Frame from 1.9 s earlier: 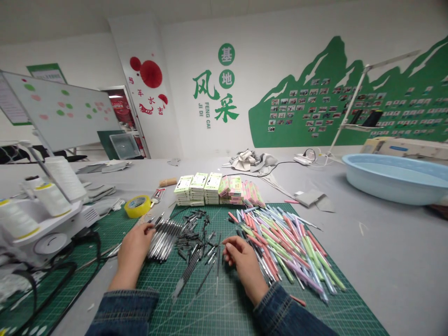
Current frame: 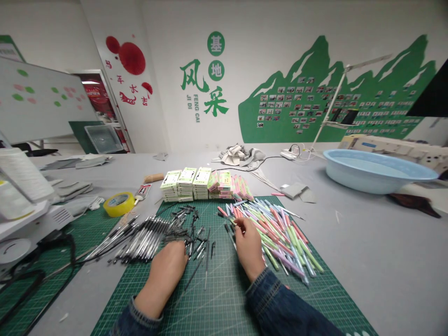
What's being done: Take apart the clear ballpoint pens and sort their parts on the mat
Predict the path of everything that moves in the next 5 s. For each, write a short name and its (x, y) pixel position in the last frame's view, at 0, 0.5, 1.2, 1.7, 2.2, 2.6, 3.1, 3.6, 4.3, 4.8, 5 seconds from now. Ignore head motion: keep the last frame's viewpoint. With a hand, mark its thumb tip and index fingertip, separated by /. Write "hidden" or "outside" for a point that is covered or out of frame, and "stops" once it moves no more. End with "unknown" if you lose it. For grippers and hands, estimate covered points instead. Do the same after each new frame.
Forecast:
clear pen barrel with black grip: hidden hidden (227, 242) (220, 245) (218, 247) (203, 242) (214, 237) (218, 236) (223, 233) (225, 230) (226, 230)
thin pen ink refill: hidden (188, 256) (176, 221) (182, 224) (183, 229) (196, 234) hidden hidden hidden hidden hidden
left hand: (181, 254)/(182, 257) (182, 255)/(181, 257) (177, 223)/(174, 222) (170, 220)/(168, 216) (171, 220)/(169, 216) (196, 232)/(201, 228) (176, 236)/(177, 238) (180, 244)/(182, 244) (200, 250)/(203, 250) (180, 222)/(183, 223) (183, 214)/(186, 215)
right hand: (239, 227)/(234, 224) (233, 239)/(228, 238) (226, 238)/(224, 239) (217, 244)/(214, 244) (216, 248)/(213, 248) (210, 251)/(208, 250) (214, 236)/(213, 238) (217, 235)/(216, 237) (222, 231)/(222, 232) stops

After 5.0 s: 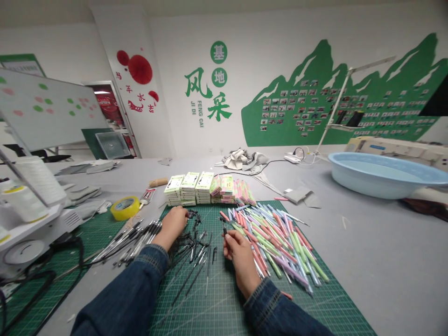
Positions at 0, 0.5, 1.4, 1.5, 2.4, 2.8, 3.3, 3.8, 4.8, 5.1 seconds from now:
clear pen barrel with black grip: (226, 235) (226, 236) (222, 236) (219, 238) (214, 247) (210, 244) (209, 246) (206, 245) (151, 232) (139, 230)
small pen tip: hidden hidden (199, 210) (203, 214) (209, 236) (206, 239) hidden hidden hidden hidden
left hand: (185, 218)/(188, 219) (187, 213)/(189, 216) (198, 212)/(200, 210) (203, 215)/(204, 213) (210, 234)/(212, 232) (206, 235)/(209, 232) stops
right hand: (225, 234)/(224, 237) (225, 234)/(225, 236) (222, 236)/(222, 238) (220, 238)/(219, 241) (214, 241)/(211, 251) (210, 245)/(210, 251) (212, 244)/(206, 256) (210, 247)/(205, 255) (217, 238)/(216, 243) (220, 238)/(219, 240)

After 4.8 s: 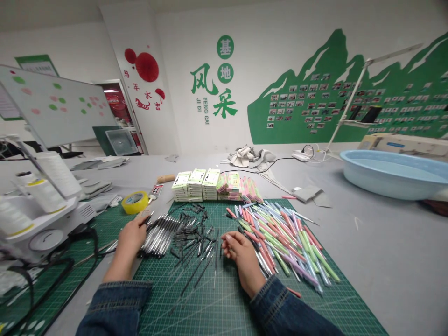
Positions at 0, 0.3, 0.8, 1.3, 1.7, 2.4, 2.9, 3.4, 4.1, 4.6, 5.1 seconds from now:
clear pen barrel with black grip: (160, 226) (149, 223) hidden hidden hidden hidden hidden hidden hidden hidden hidden
clear pen barrel with black grip: hidden hidden hidden hidden (241, 232) (229, 256) (213, 238) (216, 241) (219, 239) (228, 234) (222, 237)
thin pen ink refill: hidden hidden hidden hidden (190, 254) (190, 250) (199, 224) (209, 233) hidden hidden hidden
right hand: (226, 234)/(224, 239) (228, 234)/(227, 236) (243, 227)/(242, 224) (244, 242)/(238, 240) (246, 250)/(236, 245) (225, 239)/(225, 236) (220, 243)/(216, 238) (219, 245)/(215, 239) (221, 243)/(216, 240) (227, 235)/(223, 232) (222, 241)/(218, 234)

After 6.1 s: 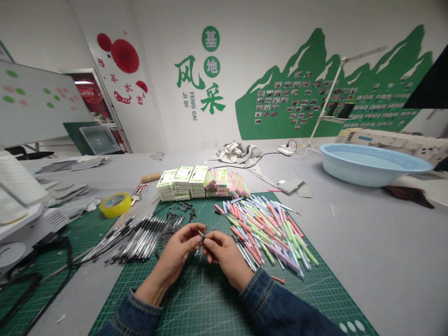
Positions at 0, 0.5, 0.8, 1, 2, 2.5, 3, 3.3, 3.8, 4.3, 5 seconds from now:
clear pen barrel with black grip: (205, 238) (205, 239) (204, 238) (205, 238) (149, 215) (126, 225) hidden hidden hidden hidden hidden
clear pen barrel with black grip: hidden hidden hidden hidden hidden hidden (221, 241) (221, 241) (219, 233) (214, 229) (202, 238)
thin pen ink refill: hidden hidden hidden hidden hidden hidden hidden hidden (194, 259) (182, 266) (178, 226)
left hand: (201, 237)/(203, 230) (201, 234)/(203, 230) (200, 231)/(204, 229) (203, 234)/(203, 234) (156, 217)/(157, 210) (129, 233)/(129, 232) (130, 224)/(133, 222) (173, 232)/(179, 230) (191, 257)/(192, 257) (189, 245)/(187, 248) (170, 218)/(167, 219)
right hand: (204, 239)/(203, 245) (204, 239)/(204, 246) (204, 238)/(203, 245) (205, 239)/(202, 248) (205, 238)/(203, 239) (210, 236)/(209, 238) unknown

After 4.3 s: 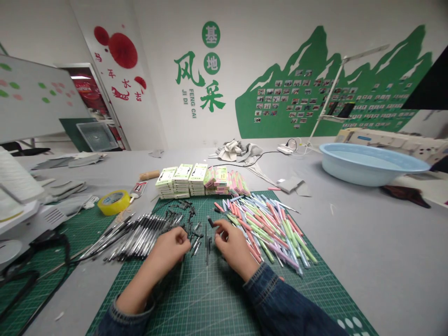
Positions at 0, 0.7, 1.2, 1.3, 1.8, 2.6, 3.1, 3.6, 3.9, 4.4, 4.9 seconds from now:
clear pen barrel with black grip: (214, 227) (202, 236) (201, 234) (201, 234) (202, 240) (218, 227) (225, 219) (226, 218) (228, 217) (232, 215) (231, 215)
thin pen ink refill: (182, 264) (179, 224) (179, 225) (180, 225) (193, 232) hidden hidden hidden hidden hidden hidden
left hand: (189, 243)/(187, 246) (170, 216)/(168, 216) (171, 218)/(168, 217) (171, 218)/(168, 216) (191, 228)/(192, 226) (176, 233)/(176, 234) (171, 241)/(174, 240) (201, 250)/(208, 234) (219, 263)/(229, 241) (214, 257)/(223, 236) (222, 255)/(234, 244)
right hand: (220, 237)/(213, 228) (213, 244)/(204, 238) (214, 246)/(205, 239) (214, 247)/(204, 240) (210, 250)/(201, 243) (217, 227)/(214, 227) (224, 222)/(222, 222) (225, 220)/(223, 219) (227, 220)/(224, 219) (231, 217)/(229, 216) (231, 217)/(228, 217)

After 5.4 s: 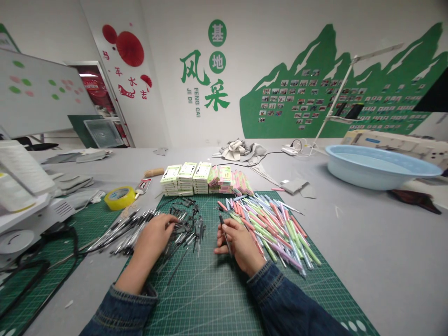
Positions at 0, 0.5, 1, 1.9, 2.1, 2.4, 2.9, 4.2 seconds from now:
clear pen barrel with black grip: (225, 232) (223, 228) (219, 228) (219, 227) (219, 226) (219, 226) (220, 226) (213, 230)
left hand: (174, 224)/(179, 223) (180, 230)/(183, 229) (171, 224)/(173, 223) (173, 225)/(175, 221) (190, 230)/(188, 216) (195, 230)/(196, 219) (185, 210)/(187, 212) (206, 224)/(206, 222)
right hand: (222, 225)/(222, 227) (221, 228)/(221, 231) (219, 230)/(216, 231) (219, 230)/(216, 231) (219, 230)/(216, 231) (219, 229)/(216, 230) (220, 228)/(218, 229) (216, 235)/(211, 233)

